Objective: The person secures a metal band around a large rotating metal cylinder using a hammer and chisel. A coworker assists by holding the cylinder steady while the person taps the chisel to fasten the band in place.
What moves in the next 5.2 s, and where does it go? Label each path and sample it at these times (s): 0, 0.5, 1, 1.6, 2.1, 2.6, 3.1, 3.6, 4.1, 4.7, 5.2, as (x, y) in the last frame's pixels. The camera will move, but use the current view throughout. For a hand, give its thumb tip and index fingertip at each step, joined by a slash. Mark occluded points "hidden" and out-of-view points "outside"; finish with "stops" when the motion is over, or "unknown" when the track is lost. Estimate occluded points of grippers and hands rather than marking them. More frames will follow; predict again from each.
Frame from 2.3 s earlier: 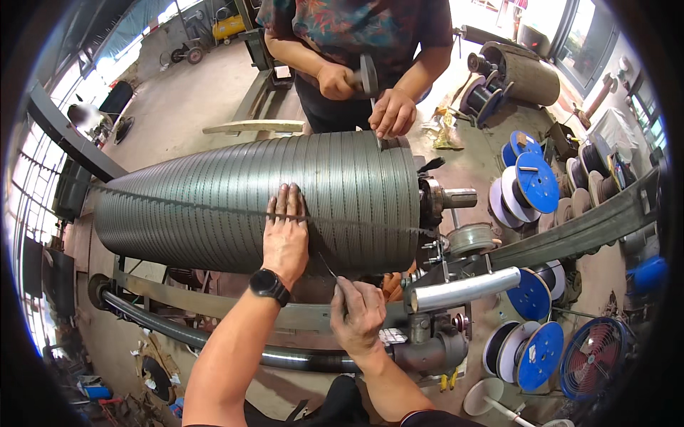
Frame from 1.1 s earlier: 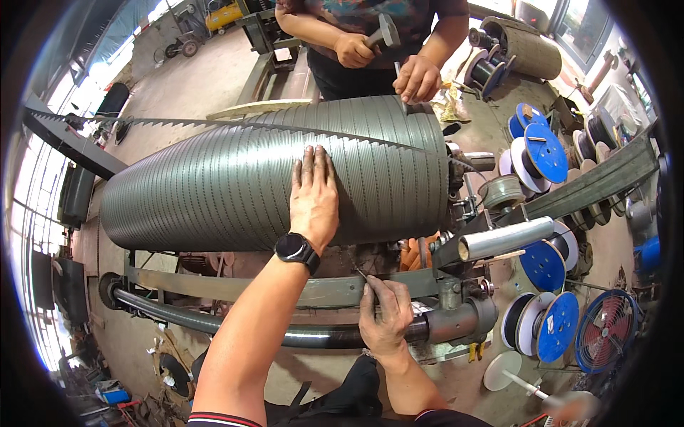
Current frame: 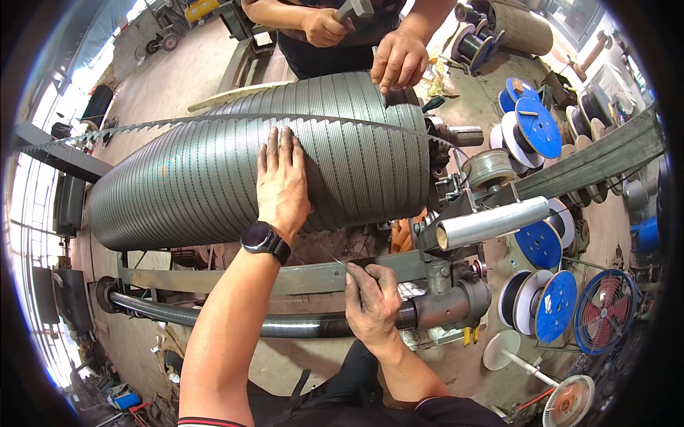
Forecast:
thin metal pick tool: (341, 263) (339, 260) (345, 262) (352, 258) (345, 265) (336, 276) (344, 281) (352, 276) (351, 276) (343, 276) (343, 274)
left hand: (304, 200)/(293, 137) (302, 203)/(291, 138) (305, 205)/(293, 140) (304, 202)/(295, 143) (306, 204)/(294, 141) (311, 204)/(297, 139) (302, 187)/(292, 122) (298, 182)/(288, 110) stops
right hand: (349, 279)/(352, 264) (350, 277)/(354, 264) (354, 278)/(357, 264) (363, 275)/(365, 261) (353, 280)/(355, 267) (344, 290)/(345, 278) (352, 296)/(355, 284) (359, 293)/(359, 278) (357, 286)/(360, 279) (354, 286)/(360, 284) (348, 283)/(358, 280)

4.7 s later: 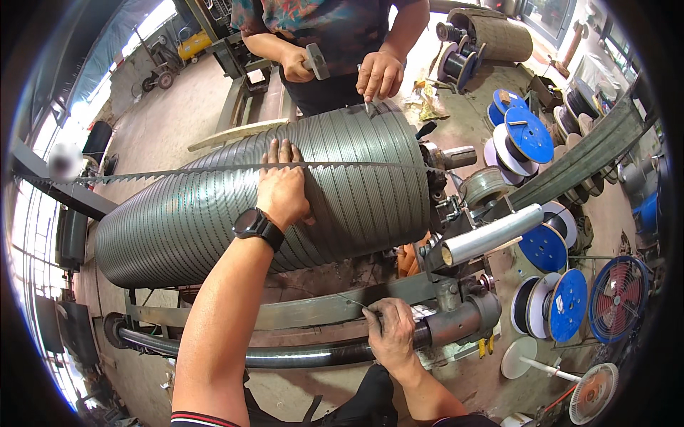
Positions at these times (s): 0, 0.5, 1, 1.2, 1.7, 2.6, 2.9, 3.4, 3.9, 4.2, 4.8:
thin metal pick tool: (356, 303) (355, 302) (355, 303) (353, 303) (349, 304) (345, 306) (345, 304) (401, 228) (398, 226) (397, 226) (376, 273)
right hand: (367, 312)/(373, 309) (361, 310)/(370, 306) (359, 307)/(368, 304) (357, 308)/(366, 305) (353, 310)/(361, 307) (352, 313)/(360, 312) (353, 311)/(361, 310) (398, 238)/(407, 240) (398, 233)/(406, 234) (398, 236)/(404, 232) (378, 280)/(383, 272)

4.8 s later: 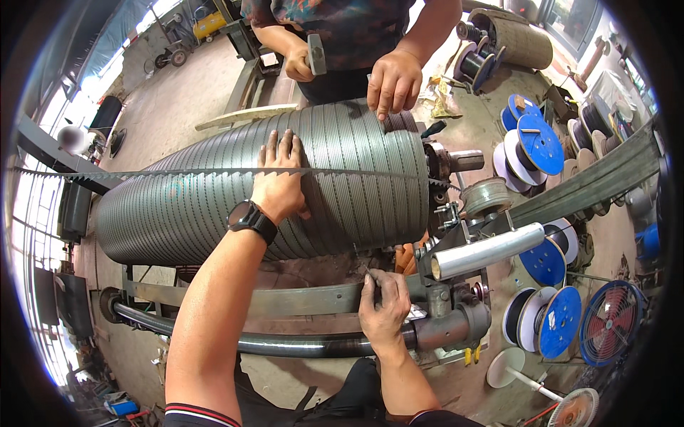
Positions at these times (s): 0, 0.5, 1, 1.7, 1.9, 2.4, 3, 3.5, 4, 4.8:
thin metal pick tool: (368, 271) (361, 283) (348, 295) (331, 297) (327, 298) (342, 303) (339, 304) (333, 306) (342, 310) (348, 314)
large wire-wound metal cylinder: (267, 187) (261, 188) (260, 187) (250, 189) (247, 191) (235, 200) (222, 206) (252, 190) (257, 188) (259, 189)
left hand: (301, 214)/(292, 137) (303, 218)/(292, 141) (305, 218)/(293, 141) (309, 214)/(296, 140) (310, 213)/(298, 139) (313, 215)/(297, 141) (318, 203)/(304, 139) (312, 219)/(297, 147) (309, 225)/(293, 151) (308, 230)/(292, 163)
right hand: (370, 279)/(375, 272) (365, 293)/(369, 286) (349, 301)/(353, 296) (339, 307)/(341, 301) (337, 310)/(338, 303) (345, 313)/(346, 308) (348, 314)/(349, 308) (341, 318)/(343, 312) (347, 319)/(349, 314) (353, 322)/(354, 316)

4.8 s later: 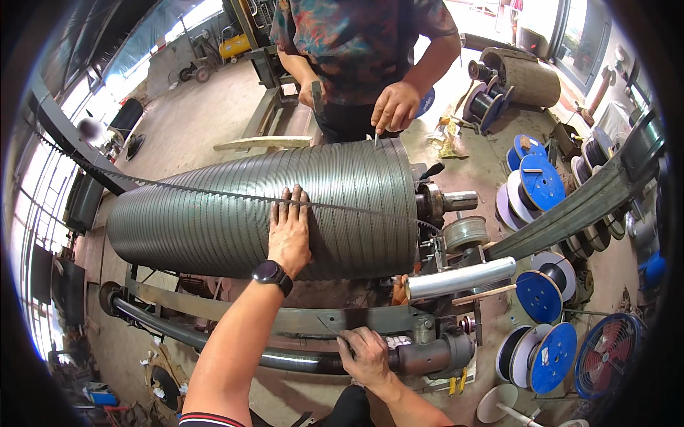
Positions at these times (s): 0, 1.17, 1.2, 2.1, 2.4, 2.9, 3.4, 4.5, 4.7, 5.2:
thin metal pick tool: (337, 332) (345, 338) (345, 339) (355, 310) (386, 235) hidden hidden (390, 228) (389, 226) (390, 233)
left hand: (309, 255)/(300, 194) (310, 261)/(300, 210) (310, 261)/(300, 210) (302, 258)/(299, 214) (305, 258)/(300, 213) stops
right hand: (340, 340)/(341, 335) (350, 347)/(351, 341) (350, 347)/(351, 341) (362, 317)/(364, 313) (387, 248)/(391, 239) (390, 229)/(392, 215) (391, 247)/(392, 233) (388, 252)/(393, 235) (388, 251)/(392, 233) (388, 261)/(392, 240)

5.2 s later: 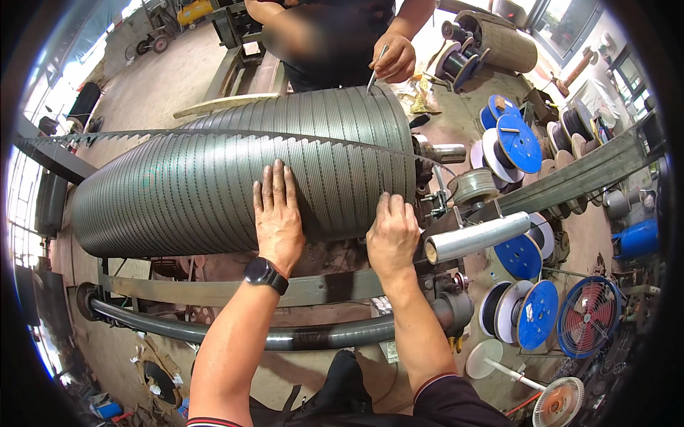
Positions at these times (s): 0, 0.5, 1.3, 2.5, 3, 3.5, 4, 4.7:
thin metal pick tool: (384, 187) (377, 229) (365, 224) (394, 178) hidden hidden hidden (394, 166)
large wire-wound metal cylinder: (252, 176) (250, 179) (253, 175) (257, 170) (260, 163) stops
left hand: (293, 222)/(284, 167) (293, 222)/(284, 167) (291, 224)/(280, 167) (285, 213)/(274, 147) stops
right hand: (382, 218)/(386, 194) (377, 255)/(381, 240) (367, 249)/(370, 231) (394, 186)/(402, 180) (394, 161)/(402, 152) (394, 154)/(402, 146) (395, 165)/(399, 156) (392, 184)/(398, 174)

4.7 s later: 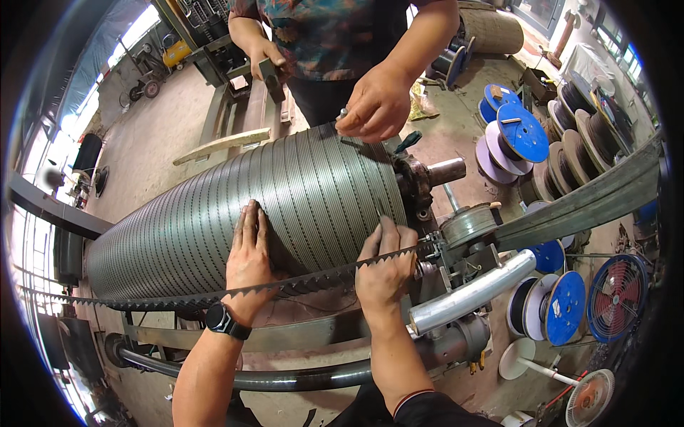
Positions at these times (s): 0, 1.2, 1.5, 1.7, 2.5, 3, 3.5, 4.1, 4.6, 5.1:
thin metal pick tool: (381, 210) (385, 229) (390, 244) (391, 266) (373, 250) (354, 278) (331, 301) (325, 312) (325, 315) (323, 317)
large wire-wound metal cylinder: (251, 222) (248, 228) (251, 231) (247, 232) (235, 234) (231, 236) (230, 235) (235, 232) stops
right hand: (382, 230)/(386, 219) (389, 246)/(389, 233) (391, 265)/(392, 254) (392, 281)/(395, 272) (377, 267)/(378, 258) (361, 289)/(362, 279) (343, 315)/(342, 305) (334, 322)/(333, 314) stops

